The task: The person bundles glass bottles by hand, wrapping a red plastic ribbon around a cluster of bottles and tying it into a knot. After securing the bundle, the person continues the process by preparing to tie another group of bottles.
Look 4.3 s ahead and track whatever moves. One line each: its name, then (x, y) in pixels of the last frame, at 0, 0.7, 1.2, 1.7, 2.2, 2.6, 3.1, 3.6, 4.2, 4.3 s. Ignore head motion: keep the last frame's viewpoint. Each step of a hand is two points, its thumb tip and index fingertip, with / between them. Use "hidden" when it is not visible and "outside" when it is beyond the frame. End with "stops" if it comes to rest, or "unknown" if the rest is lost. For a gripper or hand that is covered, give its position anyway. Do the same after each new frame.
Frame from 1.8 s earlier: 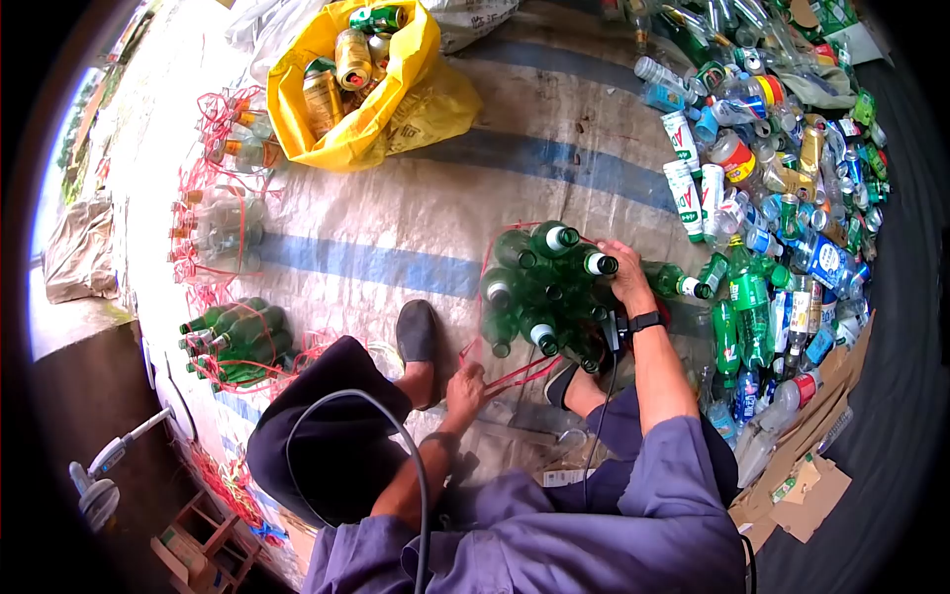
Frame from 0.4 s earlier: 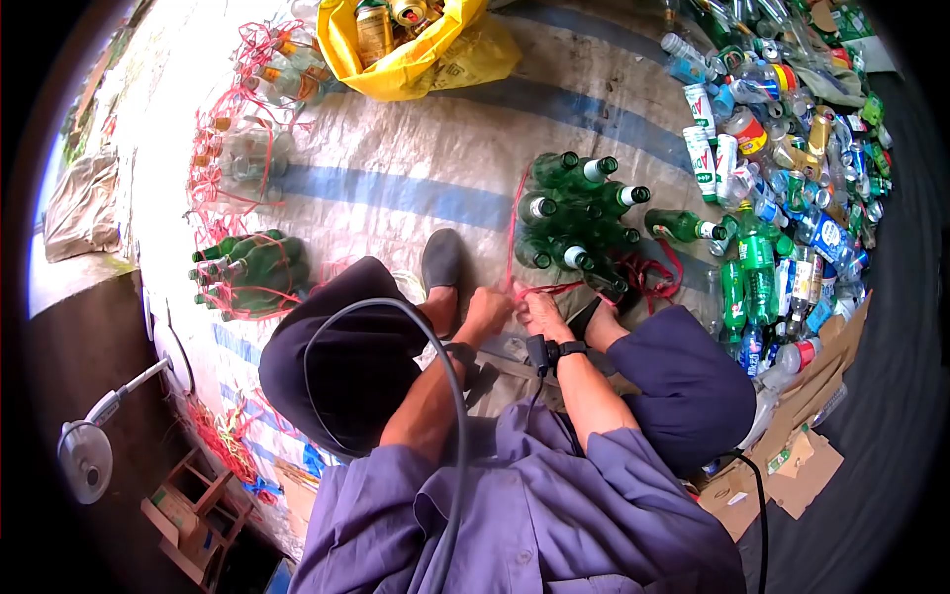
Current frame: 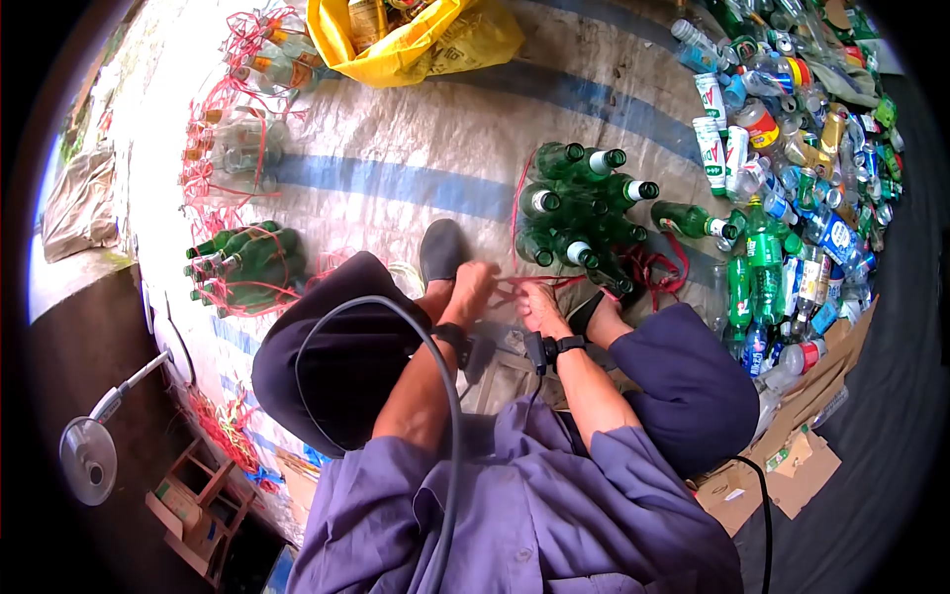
red plastic ribbon: (514, 281) (513, 270) (521, 269) (534, 270) (537, 271) (537, 273) (542, 275) (537, 275) (546, 275) (546, 276)
left hand: (494, 281)/(496, 274) (480, 244)/(476, 235) (496, 253)/(492, 253) (522, 265)/(525, 262) (532, 260)/(523, 239) (529, 261)/(525, 265) (536, 262)/(529, 271) (532, 266)/(523, 273) (526, 273)/(529, 275) (526, 274)/(528, 276)
right hand: (516, 282)/(515, 277) (549, 258)/(546, 268) (547, 261)/(553, 271) (549, 263)/(545, 269) (542, 269)/(539, 273) (542, 277)/(536, 279) (553, 286)/(548, 298) (541, 290)/(542, 302) (560, 289)/(558, 291) (558, 289)/(556, 292)

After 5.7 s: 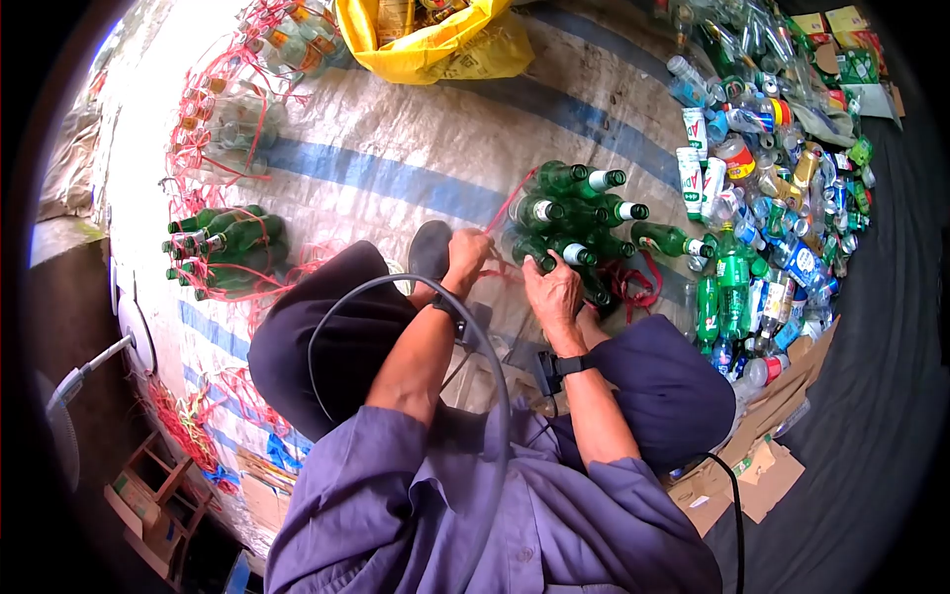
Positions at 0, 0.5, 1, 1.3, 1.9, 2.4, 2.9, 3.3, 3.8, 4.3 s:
red plastic ribbon: (497, 224) (506, 272) (506, 278) (508, 280) (504, 276) (496, 275) (503, 275) stops
left hand: (486, 236)/(489, 240) (492, 260)/(491, 260) (486, 270)/(495, 263) (495, 271)/(505, 266) (489, 274)/(493, 271) (482, 272)/(489, 262) (498, 270)/(496, 277) (497, 269)/(498, 272) (509, 270)/(504, 278) (497, 268)/(492, 278)
right hand: (529, 256)/(549, 253) (529, 278)/(532, 279) (504, 283)/(496, 278) (505, 285)/(499, 288) (519, 276)/(516, 277) (517, 274)/(515, 270) (517, 275)/(515, 270) (526, 272)/(523, 269) (521, 269)/(519, 263) (528, 290)/(525, 287)

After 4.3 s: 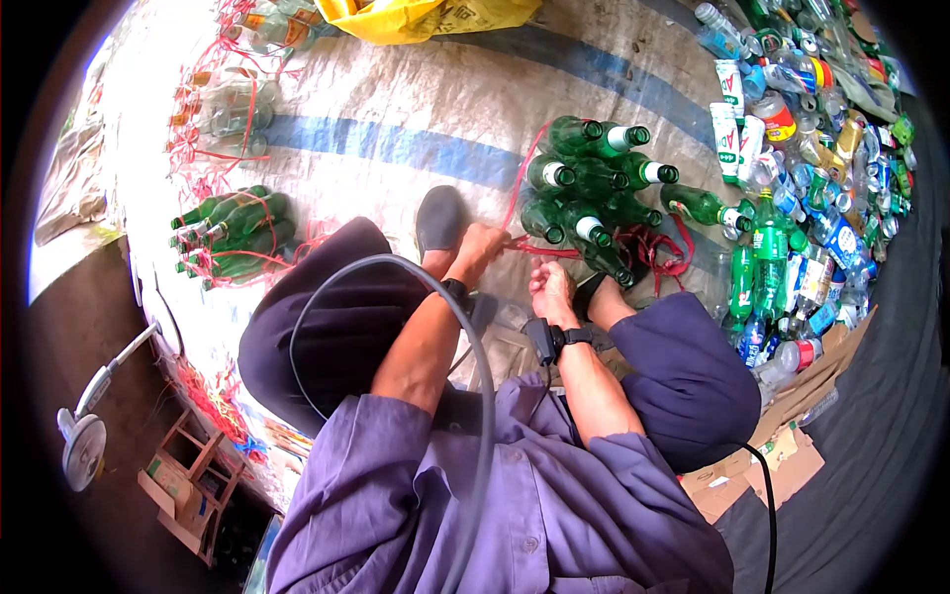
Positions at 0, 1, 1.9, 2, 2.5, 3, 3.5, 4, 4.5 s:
red plastic ribbon: (522, 247) (516, 231) (515, 243) (514, 244) (526, 246) (548, 252) (548, 254) stops
left hand: (509, 235)/(504, 246) (497, 212)/(499, 213) (502, 195)/(502, 198) (501, 197)/(501, 198) (516, 209)/(519, 210) (536, 238)/(536, 240) (535, 229)/(532, 236) (513, 200)/(530, 226) (525, 196)/(535, 220)
right hand: (543, 259)/(540, 255) (532, 245)/(530, 253) (553, 241)/(548, 251) (553, 242)/(548, 251) (549, 249)/(542, 258) (541, 256)/(537, 264) (592, 261)/(599, 258) (589, 216)/(610, 213) (587, 225)/(603, 221)

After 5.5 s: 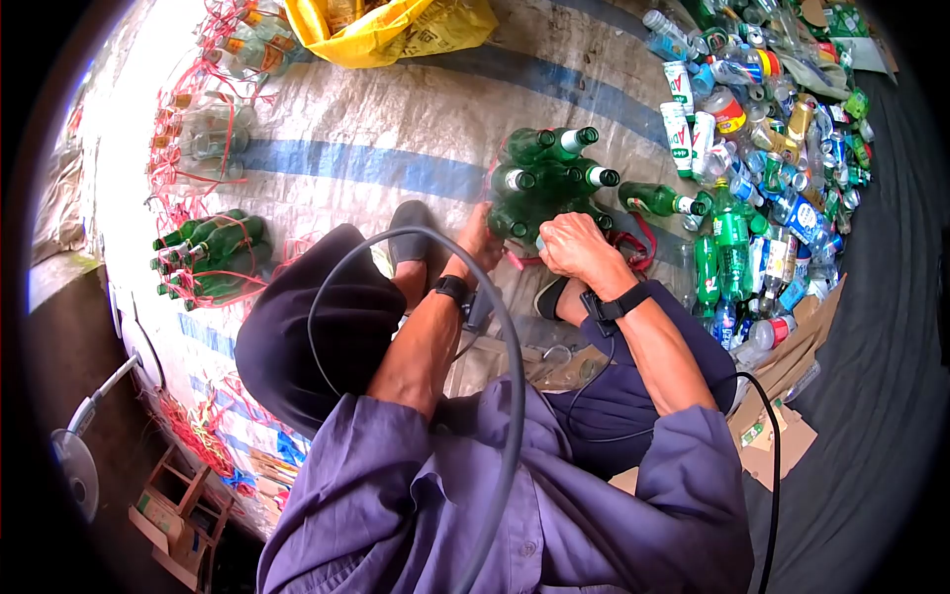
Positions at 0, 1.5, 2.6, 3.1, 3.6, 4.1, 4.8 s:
red plastic ribbon: (515, 260) (503, 267) (501, 267) (488, 265) (480, 244) (478, 247) (483, 256)
left hand: (488, 197)/(492, 222) (481, 209)/(492, 231) (487, 228)/(488, 239) (489, 238)/(483, 250) (469, 249)/(475, 249) (471, 220)/(469, 218) (462, 210)/(464, 212)
right hand: (548, 246)/(558, 243) (540, 283)/(569, 247) (542, 264)/(561, 252) (497, 266)/(495, 263) (483, 238)/(479, 242) (488, 239)/(488, 240) (504, 249)/(495, 244)

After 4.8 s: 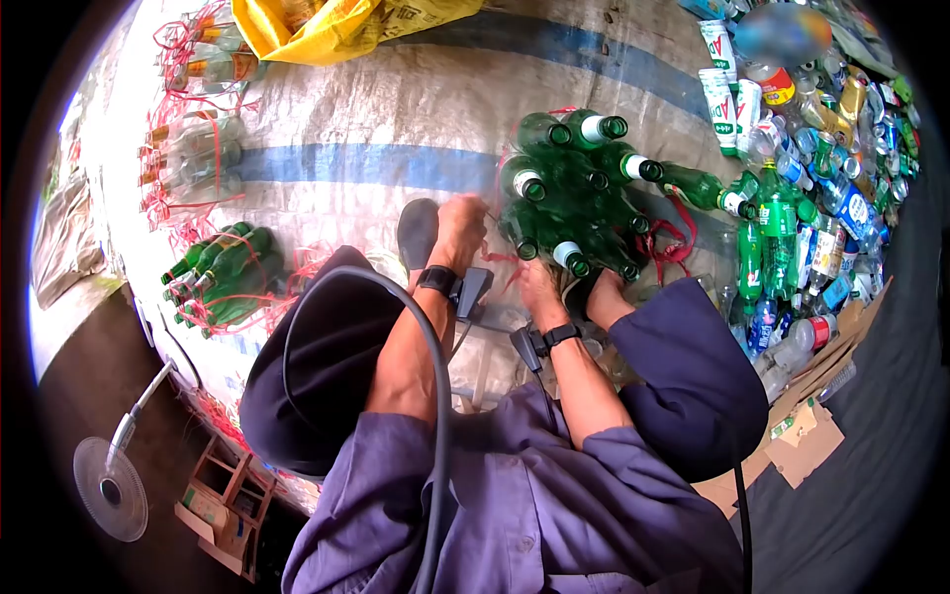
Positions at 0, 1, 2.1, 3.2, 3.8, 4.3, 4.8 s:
left hand: (476, 204)/(478, 206) (476, 206)/(476, 201) (486, 225)/(485, 226) (491, 246)/(495, 245) (490, 243)/(492, 244) (492, 231)/(492, 231) (492, 234)/(492, 231)
right hand: (524, 250)/(513, 244) (516, 251)/(510, 245) (515, 250)/(513, 253) (505, 248)/(506, 242) (503, 240)/(500, 237) stops

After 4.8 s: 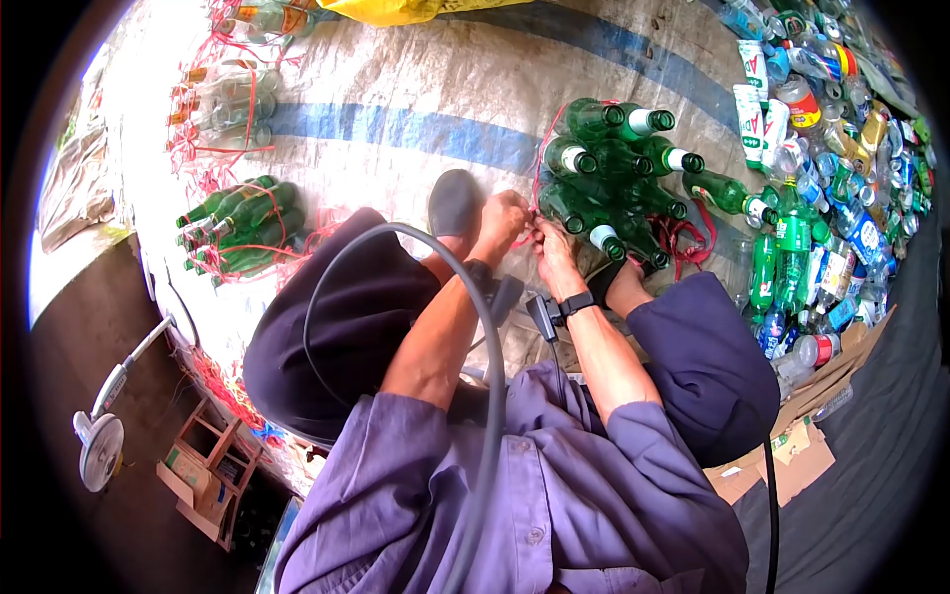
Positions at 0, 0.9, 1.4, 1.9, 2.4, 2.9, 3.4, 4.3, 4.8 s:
left hand: (527, 210)/(527, 208) (528, 212)/(526, 207) (526, 212)/(528, 207) (526, 211)/(528, 208) (533, 214)/(531, 210) (531, 210)/(531, 209) (531, 199)/(528, 200) (527, 207)/(529, 206) (544, 230)/(547, 224)
right hand: (537, 215)/(533, 215) (538, 215)/(537, 215) (537, 214)/(536, 216) (538, 215)/(537, 216) (540, 216)/(537, 214) (537, 216)/(535, 215) (539, 220)/(539, 225) (542, 237)/(539, 246) (544, 243)/(538, 248)

